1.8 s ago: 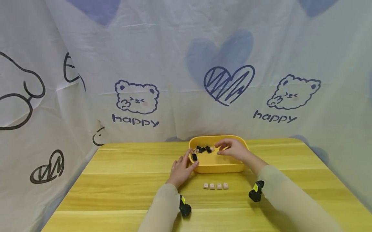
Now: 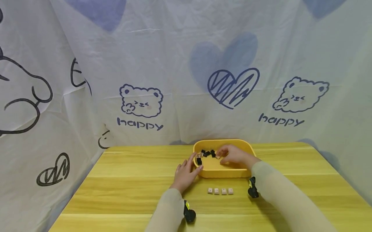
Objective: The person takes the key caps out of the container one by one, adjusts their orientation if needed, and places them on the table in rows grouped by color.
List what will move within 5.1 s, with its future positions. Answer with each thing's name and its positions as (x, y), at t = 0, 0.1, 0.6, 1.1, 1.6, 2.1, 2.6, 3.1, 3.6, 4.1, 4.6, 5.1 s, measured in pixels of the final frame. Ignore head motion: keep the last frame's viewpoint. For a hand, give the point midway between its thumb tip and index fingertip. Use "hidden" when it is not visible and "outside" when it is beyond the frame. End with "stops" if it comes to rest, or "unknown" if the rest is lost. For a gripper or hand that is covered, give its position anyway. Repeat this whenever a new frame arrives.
pale pink keycap: (218, 157) (218, 157) (220, 159) (221, 154) (223, 156) (229, 166) (235, 182) (237, 189) stops
right hand: (215, 157) (215, 157) (217, 157) (216, 151) (217, 155) (223, 165) (231, 178) (232, 185) (231, 186) (231, 186) (232, 187) (234, 183)

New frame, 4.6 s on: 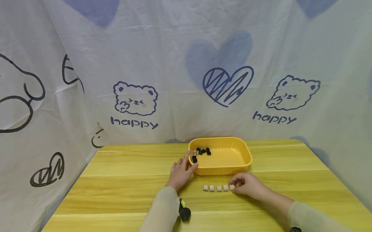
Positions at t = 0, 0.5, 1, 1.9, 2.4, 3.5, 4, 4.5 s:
right hand: (227, 184) (229, 180) (224, 170) (209, 148) (204, 144) (193, 151) stops

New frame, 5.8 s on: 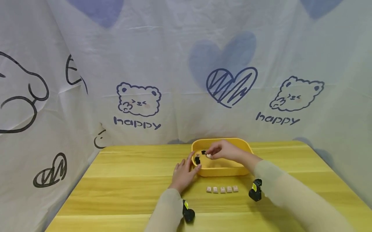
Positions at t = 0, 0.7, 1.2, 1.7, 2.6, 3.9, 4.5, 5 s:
pale pink keycap: (209, 155) (231, 163) (239, 172) (244, 182) (242, 187) stops
right hand: (206, 154) (227, 162) (234, 170) (240, 180) (237, 184) (239, 185) (234, 173) (218, 163)

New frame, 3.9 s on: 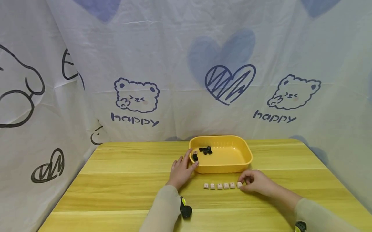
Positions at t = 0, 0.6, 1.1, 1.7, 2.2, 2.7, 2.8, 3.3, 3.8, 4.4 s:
pale pink keycap: (195, 152) (195, 152) (195, 152) (195, 152) (195, 152) (195, 152) (195, 152) (197, 153) (198, 154) (203, 156)
right hand: (236, 182) (231, 170) (216, 159) (202, 150) (197, 148) (194, 151) (193, 151) (195, 153) (195, 154) (200, 155)

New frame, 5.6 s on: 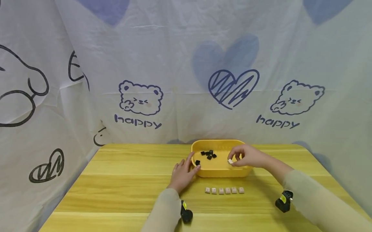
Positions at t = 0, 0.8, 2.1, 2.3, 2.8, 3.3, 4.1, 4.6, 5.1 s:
pale pink keycap: (230, 161) (245, 178) (248, 189) stops
right hand: (226, 160) (241, 176) (244, 186) (245, 186) (245, 186) (245, 186) (238, 169) (224, 155) (206, 153)

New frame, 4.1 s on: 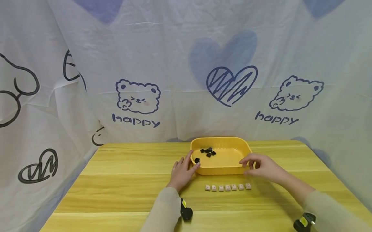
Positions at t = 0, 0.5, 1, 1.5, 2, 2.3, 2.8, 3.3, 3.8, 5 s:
black keycap: hidden hidden hidden hidden hidden (199, 162) (199, 163) (200, 163) (203, 157) (212, 175)
right hand: (237, 166) (223, 153) (205, 151) (197, 158) (196, 161) (195, 161) (196, 162) (197, 161) (201, 156) (209, 174)

